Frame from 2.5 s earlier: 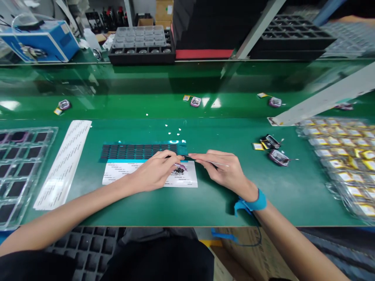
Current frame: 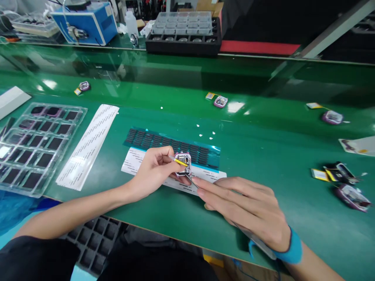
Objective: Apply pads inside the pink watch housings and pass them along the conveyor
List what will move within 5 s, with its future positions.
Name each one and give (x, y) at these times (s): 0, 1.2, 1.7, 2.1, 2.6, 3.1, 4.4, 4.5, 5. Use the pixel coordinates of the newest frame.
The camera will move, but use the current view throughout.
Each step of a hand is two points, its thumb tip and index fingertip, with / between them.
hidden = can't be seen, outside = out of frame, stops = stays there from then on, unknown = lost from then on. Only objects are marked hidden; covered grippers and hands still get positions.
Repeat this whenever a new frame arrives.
metal tweezers: (231, 219) (243, 208) (264, 194) (250, 182) (244, 187) (259, 179) (232, 214) (228, 211) (229, 201)
pink watch housing with battery: (183, 163) (192, 162) (190, 159) (189, 142) (149, 97) stops
pink watch housing with battery: (220, 101) (220, 101) (220, 101) (220, 101) (220, 101) (219, 123) (198, 180) (197, 180) (196, 176)
left hand: (190, 167)/(170, 167) (201, 168)/(185, 159) (193, 161)/(184, 155) (184, 138)/(180, 126) (195, 99)/(197, 94) (219, 113)/(204, 114) (202, 179)/(205, 176) (201, 180)/(205, 177) (199, 175)/(198, 173)
right hand: (209, 198)/(194, 195) (213, 192)/(201, 186) (233, 184)/(222, 171) (227, 171)/(220, 161) (224, 175)/(218, 164) (253, 171)/(234, 164) (220, 184)/(206, 177) (219, 186)/(207, 178) (207, 179)/(203, 174)

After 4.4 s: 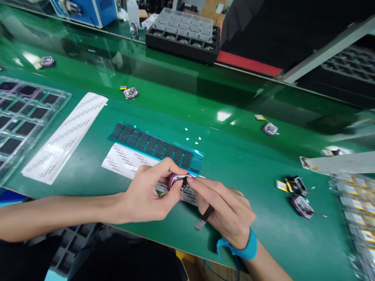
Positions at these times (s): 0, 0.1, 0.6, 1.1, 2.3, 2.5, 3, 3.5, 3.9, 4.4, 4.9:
metal tweezers: (204, 216) (201, 213) (204, 204) (206, 202) (202, 206) (208, 202) (192, 207) (205, 210) (215, 197) (251, 186) (236, 203)
pink watch housing with battery: (178, 182) (177, 182) (175, 178) (177, 182) (179, 185) (177, 179) (175, 180) (176, 183) (182, 188) (184, 190) (185, 190)
left hand: (181, 181)/(185, 179) (181, 182)/(185, 180) (180, 177)/(179, 175) (181, 181)/(186, 181) (187, 182)/(181, 176) (185, 177)/(178, 172) (182, 183)/(179, 179) (179, 180)/(178, 181) (184, 189)/(190, 184) (183, 189)/(187, 191) (185, 190)/(190, 189)
right hand: (199, 187)/(186, 179) (197, 189)/(186, 180) (187, 182)/(183, 176) (193, 184)/(188, 179) (198, 189)/(185, 174) (195, 182)/(186, 172) (190, 183)/(183, 169) (191, 183)/(183, 171) (187, 183)/(185, 183) (244, 174)/(224, 172) (219, 193)/(211, 193)

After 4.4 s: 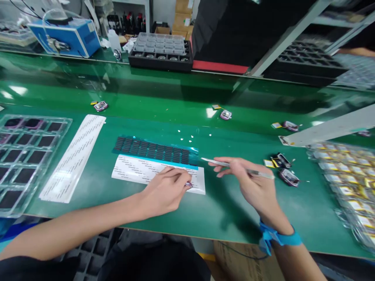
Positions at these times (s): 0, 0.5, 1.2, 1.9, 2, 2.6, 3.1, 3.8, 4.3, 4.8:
metal tweezers: (237, 168) (231, 186) (245, 158) (218, 162) (218, 161) (221, 166) (219, 145) (219, 157) (228, 156) (230, 177)
pink watch housing with battery: (187, 184) (188, 184) (180, 173) (185, 172) (185, 171) (185, 172) (182, 159) (188, 175) (192, 178) (179, 153)
small white adhesive pad: hidden hidden (202, 164) (182, 171) (182, 171) hidden hidden hidden hidden hidden
small black foam pad: hidden hidden hidden hidden hidden hidden hidden (197, 163) (202, 153) (201, 143)
left hand: (186, 183)/(190, 184) (189, 184)/(192, 182) (185, 171)/(191, 170) (187, 180)/(193, 163) (187, 180)/(193, 163) (183, 176)/(191, 164) (179, 161)/(186, 159) (179, 173)/(189, 172) (184, 175)/(195, 171) (178, 152)/(180, 158)
right hand: (230, 159)/(216, 161) (216, 180)/(211, 183) (231, 152)/(219, 158) (203, 158)/(196, 168) (203, 158)/(196, 168) (202, 164)/(192, 170) (205, 145)/(198, 150) (207, 161)/(200, 164) (213, 158)/(204, 156) (214, 162)/(208, 152)

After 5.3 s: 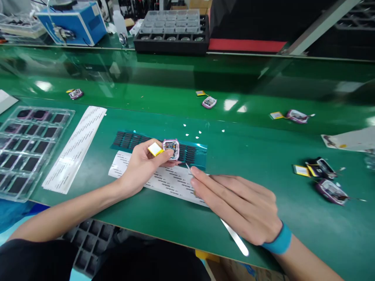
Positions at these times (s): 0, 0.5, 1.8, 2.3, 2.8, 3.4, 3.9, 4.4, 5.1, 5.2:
metal tweezers: (219, 214) (208, 214) (214, 212) (214, 207) (220, 199) (220, 197) (238, 173) (207, 209) (219, 204) (217, 203)
pink watch housing with battery: (171, 150) (171, 157) (173, 155) (173, 155) (149, 98) (135, 99) stops
pink watch housing with battery: (209, 102) (209, 102) (209, 102) (209, 102) (209, 102) (197, 100) hidden (180, 190) (183, 175) (182, 174)
left hand: (179, 151)/(168, 155) (184, 160)/(166, 164) (184, 158)/(173, 157) (183, 156)/(175, 154) (151, 105)/(150, 104) (184, 108)/(184, 103) (188, 138)/(178, 137) (186, 186)/(186, 192) (186, 175)/(194, 171) (184, 176)/(193, 171)
right hand: (205, 191)/(193, 184) (200, 195)/(183, 186) (197, 192)/(183, 181) (198, 186)/(182, 177) (198, 176)/(191, 171) (199, 176)/(194, 168) (220, 167)/(205, 160) (192, 185)/(181, 179) (200, 176)/(196, 174) (199, 176)/(193, 175)

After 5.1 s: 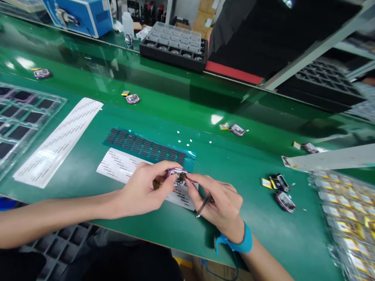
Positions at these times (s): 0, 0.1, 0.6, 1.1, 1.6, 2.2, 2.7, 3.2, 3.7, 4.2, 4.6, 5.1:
metal tweezers: (203, 205) (202, 205) (186, 205) (201, 203) (198, 206) (197, 199) (198, 197) (197, 195) (198, 206) (187, 209) (204, 187) (211, 173)
pink watch housing with battery: (178, 176) (176, 175) (170, 179) (178, 184) (178, 188) (180, 179) (177, 177) (176, 179) (175, 179) (172, 182) (176, 187) (183, 181)
left hand: (177, 177)/(184, 174) (175, 178)/(183, 174) (173, 181)/(180, 178) (182, 187)/(184, 187) (184, 188)/(182, 188) (180, 181)/(177, 172) (178, 181)/(175, 171) (177, 181)/(175, 172) (177, 185)/(176, 174) (174, 184)/(173, 186) (172, 187)/(170, 194) (179, 186)/(185, 168)
right hand: (189, 180)/(186, 177) (188, 180)/(184, 177) (186, 185)/(176, 179) (191, 180)/(184, 178) (193, 180)/(184, 171) (194, 178)/(185, 172) (189, 175)/(185, 170) (192, 176)/(184, 172) (194, 185)/(181, 176) (190, 191)/(177, 176) (181, 178)/(176, 182) (190, 169)/(183, 179)

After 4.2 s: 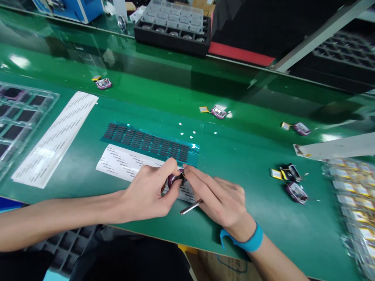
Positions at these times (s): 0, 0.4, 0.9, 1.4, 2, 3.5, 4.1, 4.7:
metal tweezers: (193, 206) (210, 182) (218, 167) (243, 175) (228, 193) (233, 164) (232, 166) (218, 148)
pink watch housing with battery: (175, 180) (177, 185) (182, 178) (191, 191) (191, 187) (187, 178) (186, 180) (176, 159)
left hand: (178, 180)/(176, 182) (176, 183)/(174, 191) (183, 181)/(189, 163) (177, 189)/(188, 189) (177, 182)/(189, 184) (185, 187)/(199, 168) (185, 186)/(199, 171) (177, 155)/(179, 154)
right hand: (195, 186)/(180, 172) (185, 174)/(179, 178) (194, 164)/(187, 174) (237, 167)/(219, 170) (216, 184)/(202, 193) (218, 156)/(197, 173) (213, 157)/(195, 174) (204, 140)/(194, 143)

